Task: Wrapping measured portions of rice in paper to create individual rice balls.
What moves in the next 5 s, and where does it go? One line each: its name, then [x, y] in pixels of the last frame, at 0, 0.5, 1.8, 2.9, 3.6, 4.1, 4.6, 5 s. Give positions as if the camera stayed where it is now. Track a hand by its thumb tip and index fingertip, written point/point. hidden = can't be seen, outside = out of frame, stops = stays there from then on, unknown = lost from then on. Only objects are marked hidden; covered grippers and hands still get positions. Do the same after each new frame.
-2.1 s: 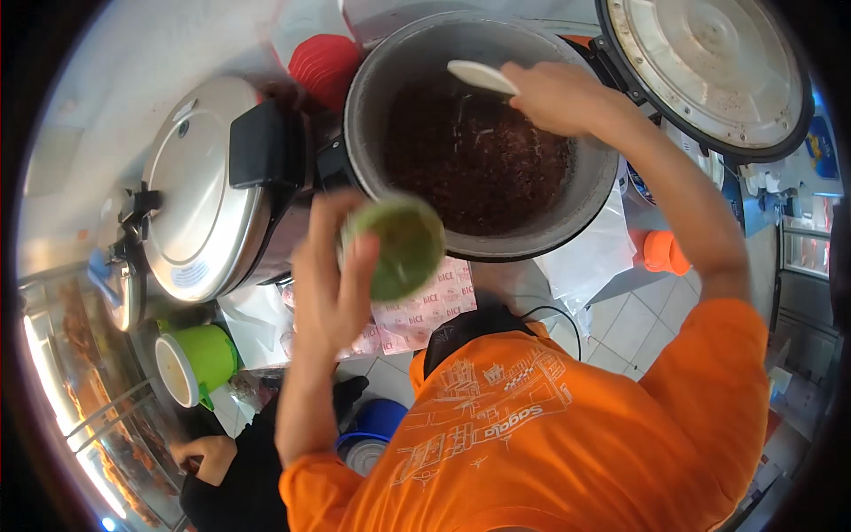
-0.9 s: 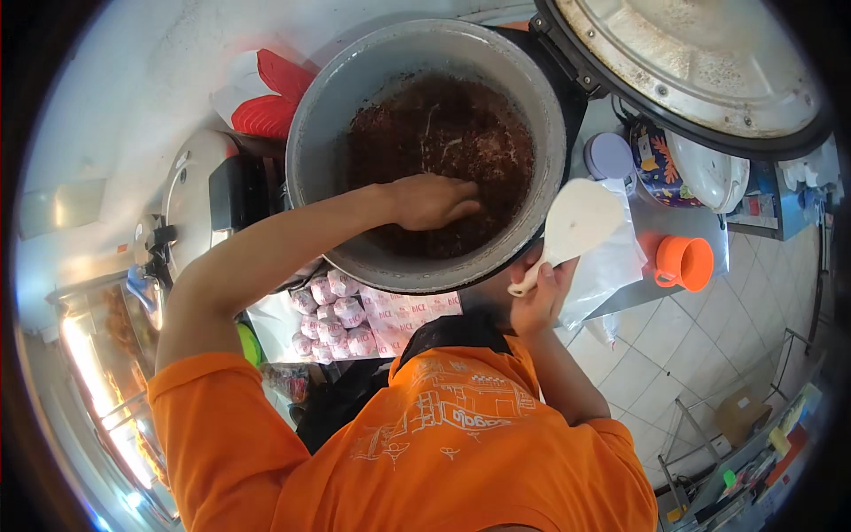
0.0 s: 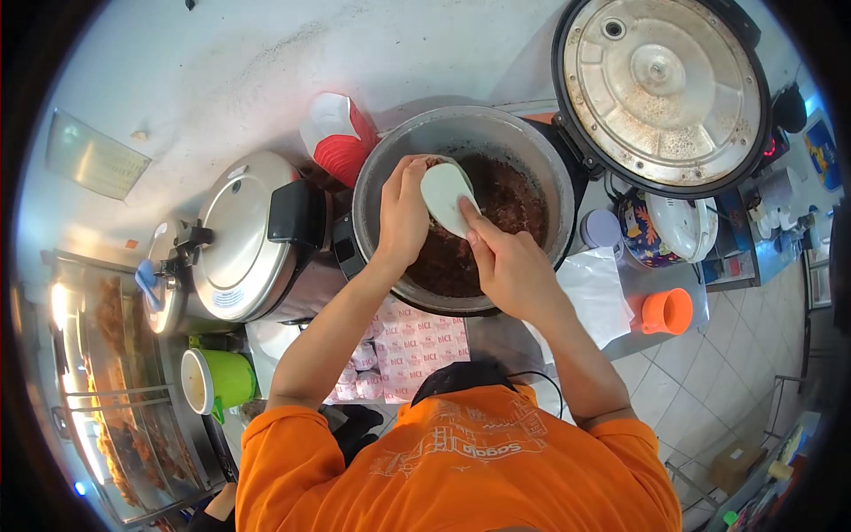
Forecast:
small green measuring cup: [436, 186] [430, 203] [397, 223] [417, 348] [492, 350] [517, 351] stops
white rice paddle: [452, 202] [437, 202] [436, 177] [489, 205] stops
portion of red rice: hidden hidden [400, 209] hidden [421, 357] stops
left hand: [413, 159]/[437, 160] [397, 160]/[434, 171] [356, 205]/[374, 181] [406, 317]/[408, 299] [414, 326]/[412, 324] [416, 320]/[413, 309] [402, 326]/[405, 314] [412, 367]/[425, 347]
right hand: [476, 230]/[467, 199] [481, 223]/[467, 206] [464, 207]/[453, 184] [420, 358]/[416, 332] [486, 355]/[500, 326] [444, 323]/[431, 309] [453, 318]/[441, 306] [473, 323]/[467, 305]

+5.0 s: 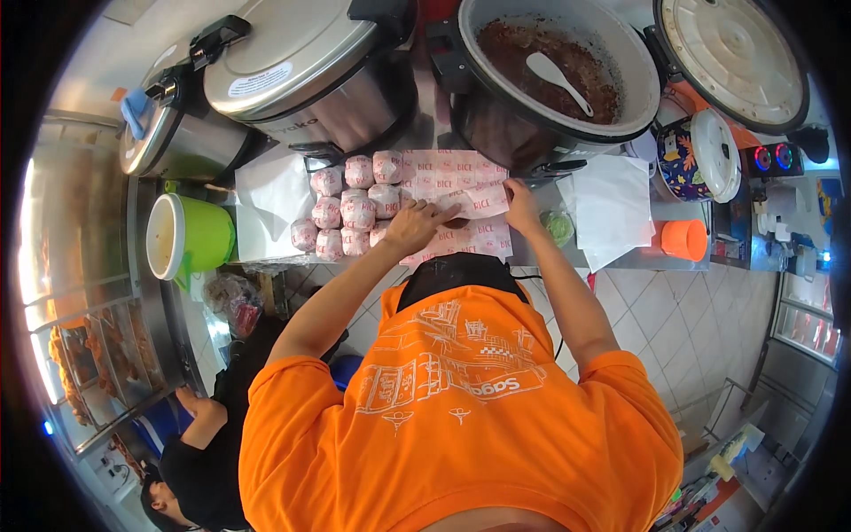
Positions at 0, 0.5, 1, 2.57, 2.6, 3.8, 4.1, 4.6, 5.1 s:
printed paper rice ball wrapper: [459, 213] [456, 223] [452, 213] [455, 207] [453, 206] [482, 218] [480, 220] [479, 223] [472, 198]
left hand: [434, 226]/[455, 205] [461, 246]/[461, 229] [444, 229]/[437, 218] [438, 216]/[437, 215] [437, 215]/[435, 215] [451, 225]/[445, 199] [447, 223]/[438, 205] [460, 232]/[449, 198] [460, 209]/[458, 185]
right hand: [502, 195]/[501, 175] [489, 238]/[504, 210] [476, 226]/[476, 217] [481, 204]/[476, 204] [479, 204]/[475, 204] [493, 197]/[482, 192] [492, 191]/[488, 187] [477, 185]/[468, 201] [480, 164]/[476, 172]

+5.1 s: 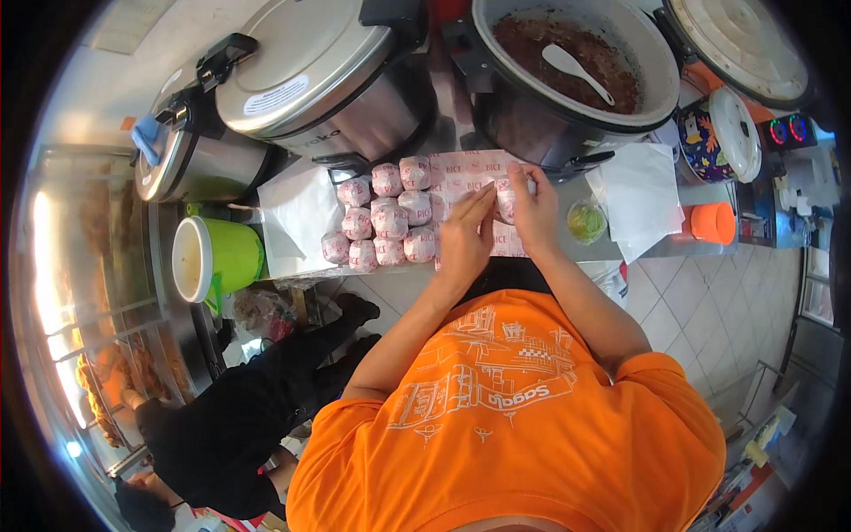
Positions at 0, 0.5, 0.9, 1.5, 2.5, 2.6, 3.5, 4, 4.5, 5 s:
small green measuring cup: [585, 221] [585, 221] [585, 221] [580, 208] [490, 212] [497, 196] [527, 197] [536, 198] [533, 198] [523, 191]
white rice paddle: [574, 70] [574, 70] [574, 70] [574, 70] [547, 49] [557, 37] [525, 29] [535, 90] [543, 33] [529, 67]
printed paper rice ball wrapper: [512, 199] [454, 192] [398, 177] [380, 184] [393, 142] [393, 142] [393, 142] [393, 142] hidden hidden
left hand: [498, 211]/[494, 187] [456, 211]/[459, 182] [412, 186]/[399, 162] [395, 194]/[365, 167] [479, 207]/[483, 172] [484, 191]/[483, 140] [512, 186]/[502, 125] [522, 184]/[492, 123] [519, 183]/[493, 118] [516, 173]/[498, 125]
right hand: [515, 164]/[510, 172] [468, 161]/[456, 169] [450, 166]/[448, 152] [570, 226]/[576, 196] [559, 61]/[568, 69] [573, 41]/[584, 50] [553, 30]/[551, 28] [561, 99]/[557, 101] [548, 24]/[555, 30] [546, 70]/[550, 74]

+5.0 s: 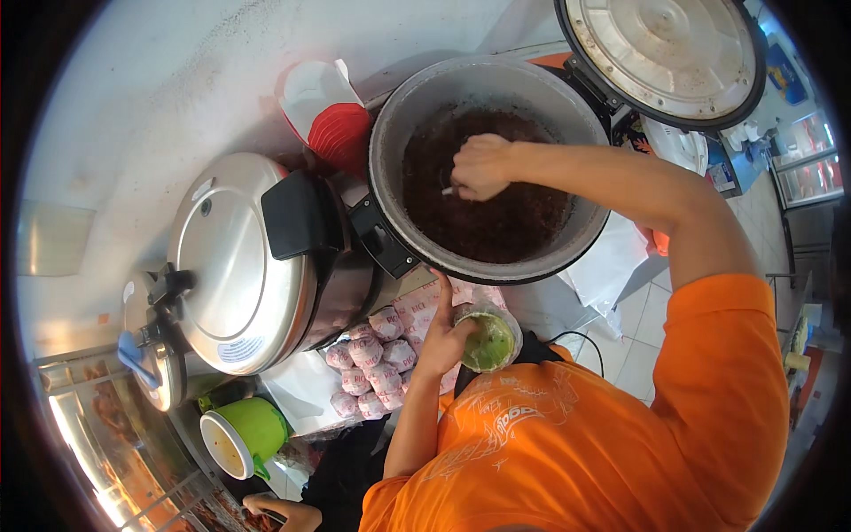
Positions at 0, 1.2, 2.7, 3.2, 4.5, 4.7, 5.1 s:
small green measuring cup: [485, 339] hidden [498, 195] [485, 198] [455, 203] [435, 293] [467, 329]
white rice paddle: [451, 190] [610, 196] [517, 150] [489, 176] [491, 148] [487, 161] [491, 161]
portion of red rice: hidden hidden [494, 187] [482, 202] [449, 194] [431, 282] [465, 325]
left hand: [474, 322]/[442, 270] [505, 216]/[491, 200] [468, 149]/[490, 148] [448, 150]/[482, 149] [388, 191]/[420, 165] [342, 317]/[405, 253] [417, 337]/[419, 316]
right hand: [468, 185]/[473, 183] [620, 215]/[598, 223] [588, 191]/[572, 168] [568, 204]/[549, 187] [566, 199]/[547, 167] [546, 228]/[527, 191] [476, 303]/[452, 311]

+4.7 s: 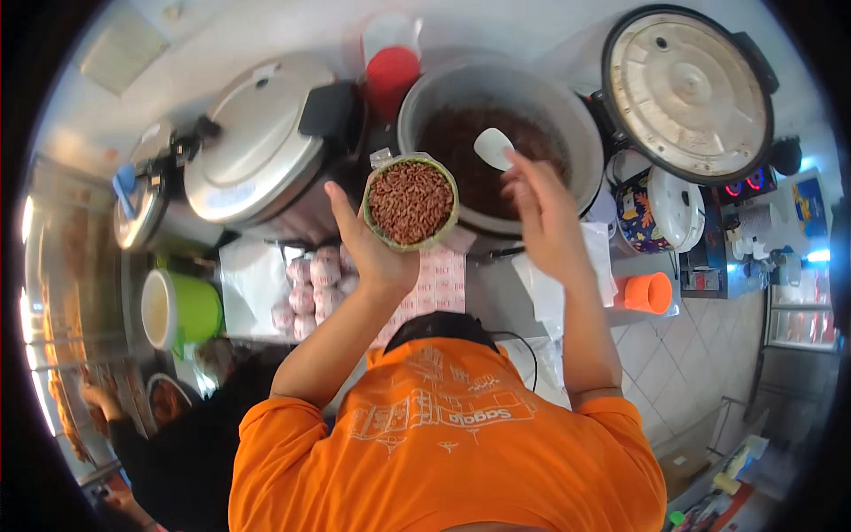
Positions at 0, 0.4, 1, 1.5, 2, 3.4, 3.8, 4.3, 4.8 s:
small green measuring cup: [410, 202] [423, 285] [410, 294] [413, 288] [514, 279] stops
printed paper rice ball wrapper: [432, 286] [432, 286] [432, 286] [432, 286] [432, 286] [417, 300] [417, 307] [416, 297] [414, 289]
portion of red rice: [410, 201] [423, 286] hidden hidden [415, 288] hidden hidden hidden hidden
left hand: [329, 184]/[401, 162] [377, 264]/[387, 252] [394, 262]/[398, 250] [394, 255]/[395, 244] [398, 258]/[399, 241] [390, 305]/[411, 285] [421, 328]/[424, 306] [399, 301]/[393, 287] [397, 284]/[395, 275]
right hand: [518, 184]/[513, 150] [440, 264]/[417, 264] [408, 305]/[414, 268] [411, 305]/[424, 268] [507, 319]/[500, 306] [455, 284]/[460, 262] [452, 310]/[465, 285] [436, 295]/[439, 290] [435, 279]/[438, 280]

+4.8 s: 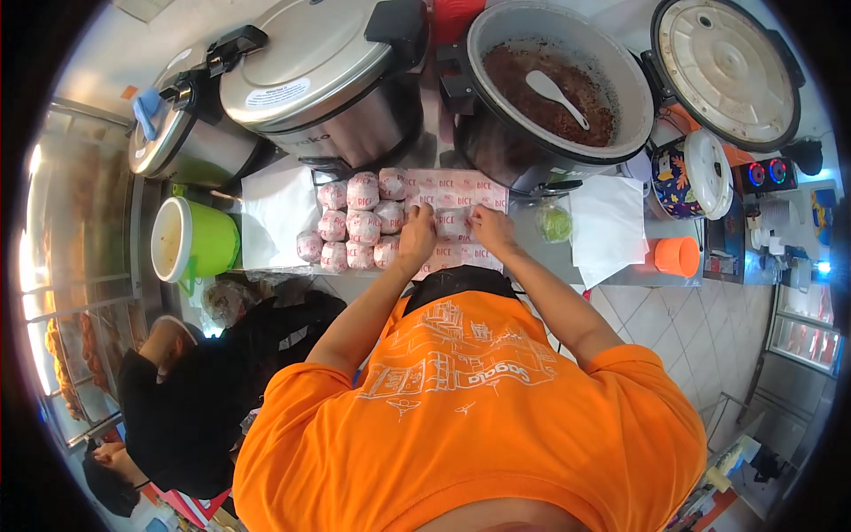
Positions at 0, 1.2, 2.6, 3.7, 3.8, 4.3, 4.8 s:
printed paper rice ball wrapper: [452, 223] [454, 222] [480, 208] [466, 181] [461, 182] [401, 199] [338, 231]
left hand: [433, 219]/[431, 211] [436, 227]/[434, 221] [461, 214]/[431, 167] [463, 213]/[454, 171] [458, 209]/[452, 172] [412, 214]/[398, 184] [346, 243]/[328, 210]
right hand: [472, 218]/[475, 220] [476, 218]/[470, 212] [505, 165]/[474, 172] [483, 152]/[466, 160] [477, 152]/[462, 161] [412, 174]/[397, 173] [480, 208]/[476, 201]

